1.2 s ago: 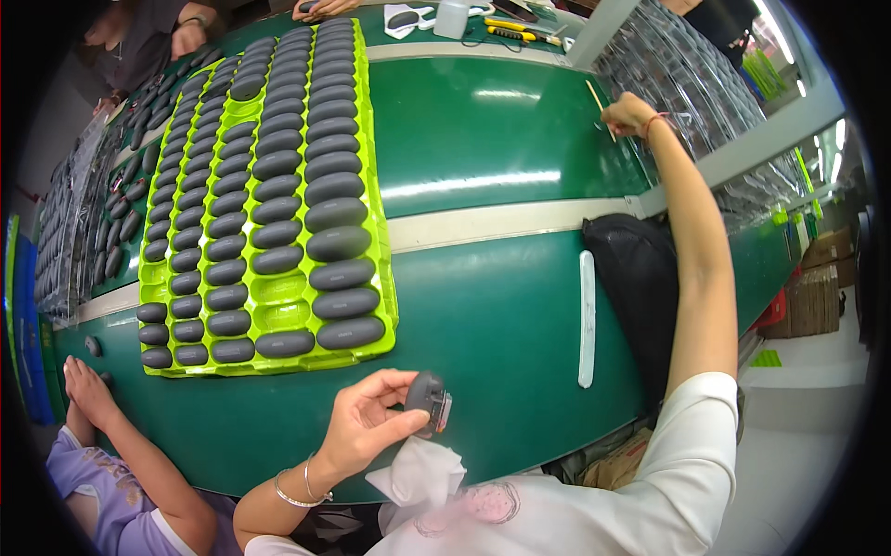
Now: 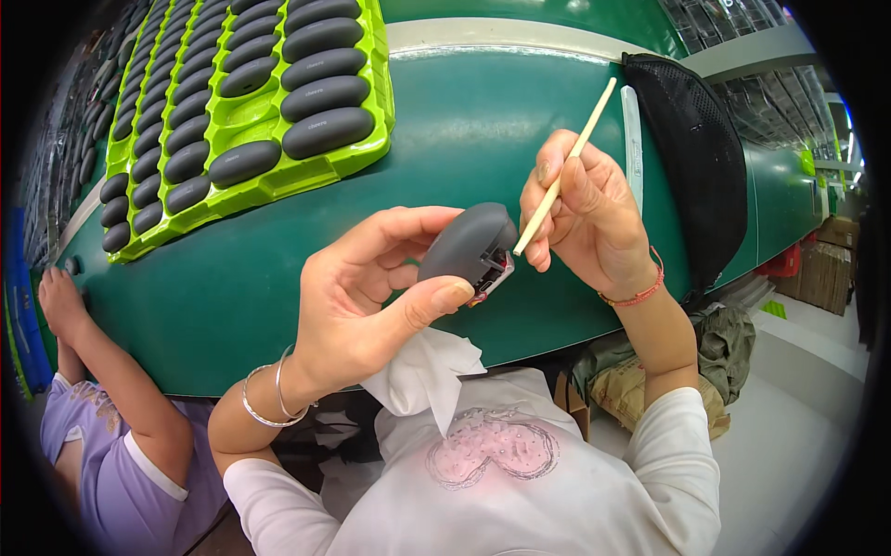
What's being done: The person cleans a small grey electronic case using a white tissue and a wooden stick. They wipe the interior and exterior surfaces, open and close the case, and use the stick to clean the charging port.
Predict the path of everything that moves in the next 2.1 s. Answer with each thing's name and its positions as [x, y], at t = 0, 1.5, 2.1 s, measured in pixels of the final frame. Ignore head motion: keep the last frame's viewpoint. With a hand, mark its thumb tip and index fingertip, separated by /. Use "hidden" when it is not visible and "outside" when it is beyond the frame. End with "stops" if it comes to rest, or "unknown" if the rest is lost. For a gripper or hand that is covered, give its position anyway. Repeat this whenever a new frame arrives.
thin wooden stick: [565, 165] [588, 182] [587, 181]
right hand: [581, 164]/[551, 177] [562, 203]/[551, 196] [551, 211]/[544, 204]

